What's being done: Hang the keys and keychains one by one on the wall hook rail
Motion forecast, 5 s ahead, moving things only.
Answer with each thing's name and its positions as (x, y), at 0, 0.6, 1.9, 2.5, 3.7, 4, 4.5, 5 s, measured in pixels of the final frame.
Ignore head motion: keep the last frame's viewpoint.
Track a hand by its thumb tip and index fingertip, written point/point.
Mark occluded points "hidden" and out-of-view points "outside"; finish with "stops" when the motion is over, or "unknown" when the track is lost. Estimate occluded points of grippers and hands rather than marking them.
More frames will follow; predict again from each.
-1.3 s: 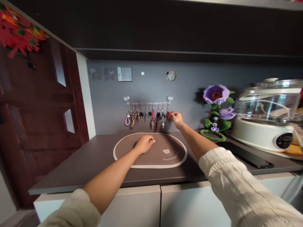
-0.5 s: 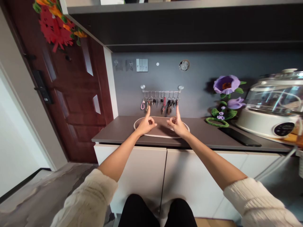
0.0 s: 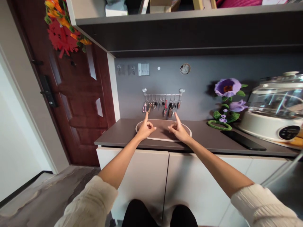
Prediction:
pink loop keychain: (144, 108) (145, 106) (149, 96) (148, 124) stops
small ring of silver keys: hidden hidden (152, 98) (153, 127) hidden hidden hidden hidden
brown strap keychain with key: (150, 107) (150, 107) (155, 102) (148, 129) stops
red strap keychain: (166, 107) (166, 107) (166, 107) (166, 107) (164, 123) stops
black car key fob: (170, 107) (170, 107) (174, 103) (170, 128) (170, 128) (170, 128) hidden hidden
dark brown leather keychain: (178, 105) (180, 106) (180, 96) (180, 127) stops
left hand: (156, 127)/(147, 112) (151, 109)/(143, 103) (157, 95)/(150, 93) (157, 114)/(154, 112) (165, 108)/(165, 111) (163, 115)/(161, 115) (147, 104)/(146, 116) (142, 114)/(142, 126)
right hand: (169, 127)/(175, 113) (174, 107)/(183, 103) (172, 97)/(178, 94) (169, 115)/(170, 112) (165, 107)/(163, 111) (164, 117)/(165, 118) (173, 105)/(175, 118) (176, 115)/(176, 128)

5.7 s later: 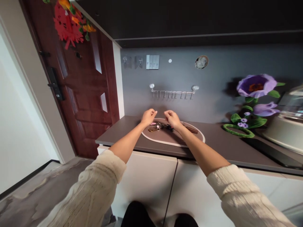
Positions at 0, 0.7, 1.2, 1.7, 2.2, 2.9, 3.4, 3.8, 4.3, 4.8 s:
pink loop keychain: (154, 125) (154, 125) (156, 125) (157, 123) (157, 121) (159, 120) (159, 123) (157, 122) (155, 119) (153, 105)
left hand: (157, 112)/(155, 116) (156, 124)/(160, 124) (157, 122)/(159, 121) (156, 118)/(158, 117) (157, 116)/(158, 115) (157, 115)/(159, 113) (161, 116)/(161, 117) (160, 114)/(160, 115) (156, 111)/(156, 112) (145, 110)/(147, 112)
right hand: (164, 111)/(164, 114) (164, 120)/(161, 120) (163, 121)/(161, 120) (161, 120)/(160, 119) (158, 120)/(157, 119) (162, 115)/(162, 115) (163, 112)/(163, 113) (162, 113)/(163, 115) (160, 111)/(161, 114) (157, 99)/(157, 101)

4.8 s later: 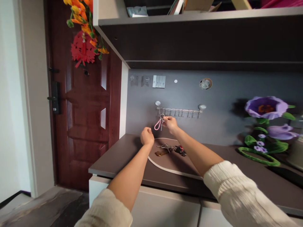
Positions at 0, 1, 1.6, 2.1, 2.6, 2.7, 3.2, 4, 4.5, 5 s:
left hand: (149, 129)/(151, 130) (149, 129)/(151, 130) (151, 130)/(153, 132) (159, 136)/(160, 136) (162, 144)/(167, 142) (162, 145)/(167, 143) (162, 144)/(164, 145) (163, 140)/(164, 139) (166, 137)/(165, 137) (167, 137)/(165, 136)
right hand: (163, 117)/(163, 119) (160, 116)/(159, 118) (164, 121)/(164, 121) (169, 134)/(168, 134) (172, 145)/(169, 145) (172, 146)/(169, 145) (171, 146)/(168, 146) (170, 144)/(168, 144) (168, 139)/(168, 139) (168, 139)/(168, 140)

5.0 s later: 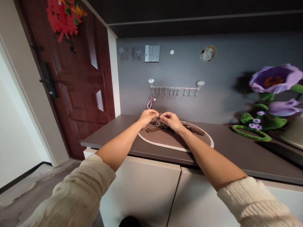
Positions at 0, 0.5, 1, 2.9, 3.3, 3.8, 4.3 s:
small ring of silver keys: (159, 121) (161, 118) (162, 110) (155, 101) stops
left hand: (160, 115)/(158, 114) (161, 115)/(160, 114) (154, 113)/(154, 116) (151, 114)/(150, 116) (156, 119)/(156, 120) (158, 125)/(158, 125) (157, 124)/(157, 126)
right hand: (160, 116)/(161, 118) (162, 115)/(163, 117) (164, 108)/(164, 110) (159, 99)/(160, 99) (166, 107)/(165, 108) (168, 119)/(167, 119) (166, 121)/(165, 120)

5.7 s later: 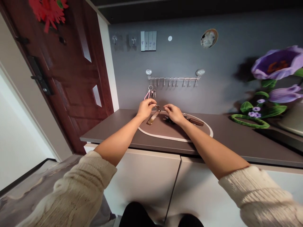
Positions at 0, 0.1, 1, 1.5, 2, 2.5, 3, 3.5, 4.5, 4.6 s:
brown strap keychain with key: (154, 116) (155, 116) (159, 109) (162, 112) (160, 112) (159, 107) (160, 95) (158, 94) (159, 96) (159, 96)
left hand: (155, 105)/(157, 104) (157, 105)/(157, 104) (156, 107)/(157, 105) (161, 107)/(161, 107) (161, 105)/(161, 106) (156, 102)/(157, 104) (152, 106)/(154, 107) stops
right hand: (165, 108)/(162, 108) (165, 107)/(162, 107) (166, 103)/(165, 105) (165, 104)/(164, 106) (163, 107)/(164, 107) (163, 102)/(164, 104) (163, 86)/(163, 89) (163, 85)/(161, 86) unknown

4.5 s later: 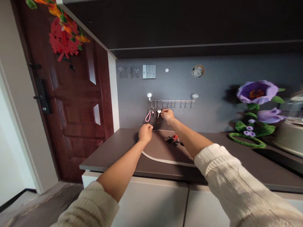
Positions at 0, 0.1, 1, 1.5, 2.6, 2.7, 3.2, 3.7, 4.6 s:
ring of black-headed keys: hidden hidden (171, 141) (174, 142) (167, 135) (167, 134) (168, 134) (169, 132) (163, 111)
left hand: (151, 127)/(153, 128) (152, 125)/(153, 127) (168, 137)/(169, 138) (170, 143)/(171, 144) (165, 130)/(165, 130) (165, 129)/(165, 130) (168, 130)/(167, 131) (165, 126)/(165, 128) (162, 127)/(163, 129)

